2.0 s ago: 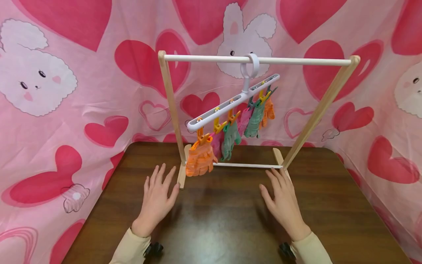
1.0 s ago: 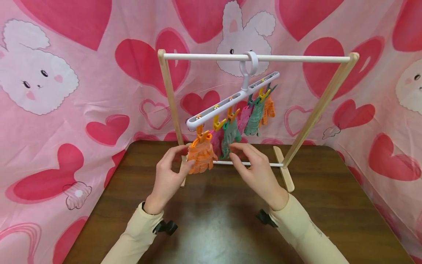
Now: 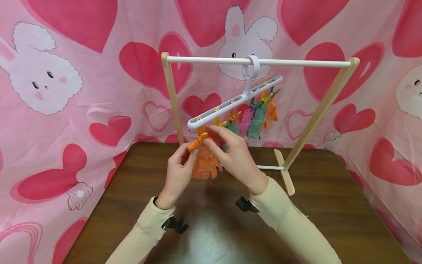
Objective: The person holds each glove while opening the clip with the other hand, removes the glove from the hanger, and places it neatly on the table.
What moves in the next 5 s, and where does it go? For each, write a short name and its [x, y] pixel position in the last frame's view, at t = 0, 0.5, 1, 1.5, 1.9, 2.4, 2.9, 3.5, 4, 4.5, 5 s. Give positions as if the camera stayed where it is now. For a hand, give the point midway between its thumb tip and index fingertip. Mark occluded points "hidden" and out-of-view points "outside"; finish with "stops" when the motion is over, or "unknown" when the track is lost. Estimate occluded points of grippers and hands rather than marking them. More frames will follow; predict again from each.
orange glove: [205, 162] [208, 167] [210, 167] [211, 169] [209, 174] [203, 179] [196, 181] [183, 180] [174, 177] [164, 170] [163, 152]
left hand: [199, 149] [202, 152] [204, 156] [205, 159] [205, 164] [199, 170] [192, 172] [179, 172] [171, 168] [160, 163] [157, 156]
right hand: [205, 136] [203, 136] [204, 137] [204, 136] [205, 137] [206, 138] [211, 144] [228, 162] [240, 173] [250, 179] [254, 182]

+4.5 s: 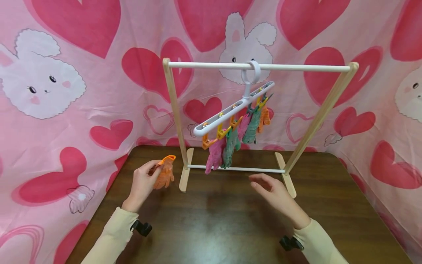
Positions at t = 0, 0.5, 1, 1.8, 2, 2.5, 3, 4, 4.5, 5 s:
orange glove: [165, 173] [164, 155] [156, 172] [156, 171] [155, 171] [155, 170] [154, 175] stops
left hand: [161, 166] [158, 159] [168, 179] [169, 181] [167, 181] [167, 181] [172, 177] [199, 164] [214, 156] [220, 150]
right hand: [251, 182] [254, 185] [255, 188] [255, 189] [255, 188] [254, 186] [253, 181] [244, 164] [236, 152] [232, 139]

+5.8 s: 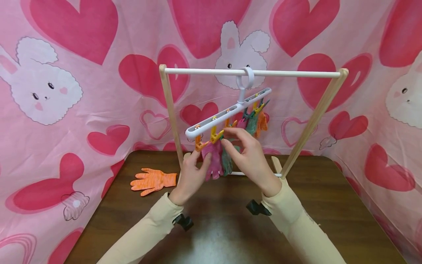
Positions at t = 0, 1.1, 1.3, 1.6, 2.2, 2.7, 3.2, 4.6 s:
pink glove: [213, 161] [217, 169] [217, 168] [217, 169] [216, 175] [212, 178] [206, 181] [202, 173]
left hand: [212, 153] [211, 156] [212, 158] [214, 160] [213, 168] [210, 172] [204, 175] [200, 177]
right hand: [222, 138] [215, 133] [216, 134] [216, 134] [216, 134] [218, 133] [225, 133] [248, 169]

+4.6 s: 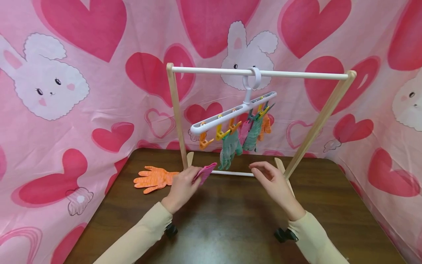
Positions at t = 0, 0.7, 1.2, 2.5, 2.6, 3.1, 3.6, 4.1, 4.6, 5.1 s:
pink glove: [206, 172] [218, 196] [215, 195] [214, 188] [214, 188] [218, 193] stops
green glove: [230, 149] [230, 149] [230, 149] [230, 149] [230, 149] [230, 149] [230, 149] [230, 149] [233, 147] [238, 154]
left hand: [203, 176] [220, 200] [221, 204] [218, 195] [218, 194] [220, 185] [221, 169] [226, 153] [231, 147] [231, 148]
right hand: [252, 169] [256, 175] [255, 177] [255, 179] [254, 178] [253, 173] [250, 164] [246, 153] [243, 140] [240, 130]

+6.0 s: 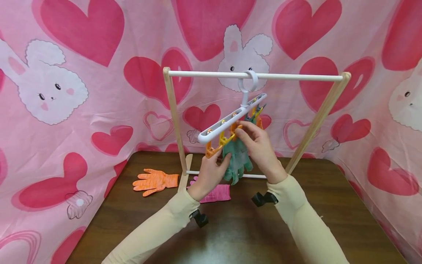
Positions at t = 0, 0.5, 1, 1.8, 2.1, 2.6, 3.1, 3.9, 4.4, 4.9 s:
green glove: [237, 160] [236, 161] [235, 163] [229, 169] [228, 171] [225, 171] [228, 169] [248, 167] [262, 184] [264, 207]
left hand: [231, 152] [231, 152] [230, 158] [225, 164] [223, 166] [221, 169] [226, 168] [245, 169] [258, 188] [262, 211]
right hand: [235, 126] [236, 125] [237, 126] [238, 128] [240, 132] [250, 149] [261, 166] [276, 175] [282, 176] [284, 177]

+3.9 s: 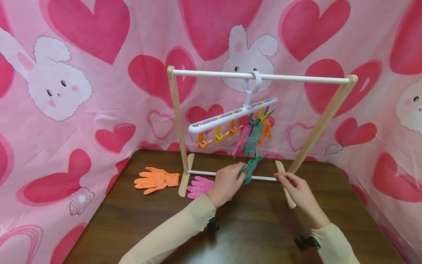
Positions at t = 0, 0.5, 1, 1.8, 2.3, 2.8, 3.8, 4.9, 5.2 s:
green glove: [250, 169] [263, 186] [265, 209] [261, 204] [259, 199] stops
left hand: [247, 170] [260, 189] [263, 213] [260, 214] [260, 212] [260, 212] [248, 194] [244, 144] [245, 140]
right hand: [278, 177] [284, 178] [287, 179] [286, 181] [285, 182] [284, 183] [279, 174] [264, 149] [262, 145]

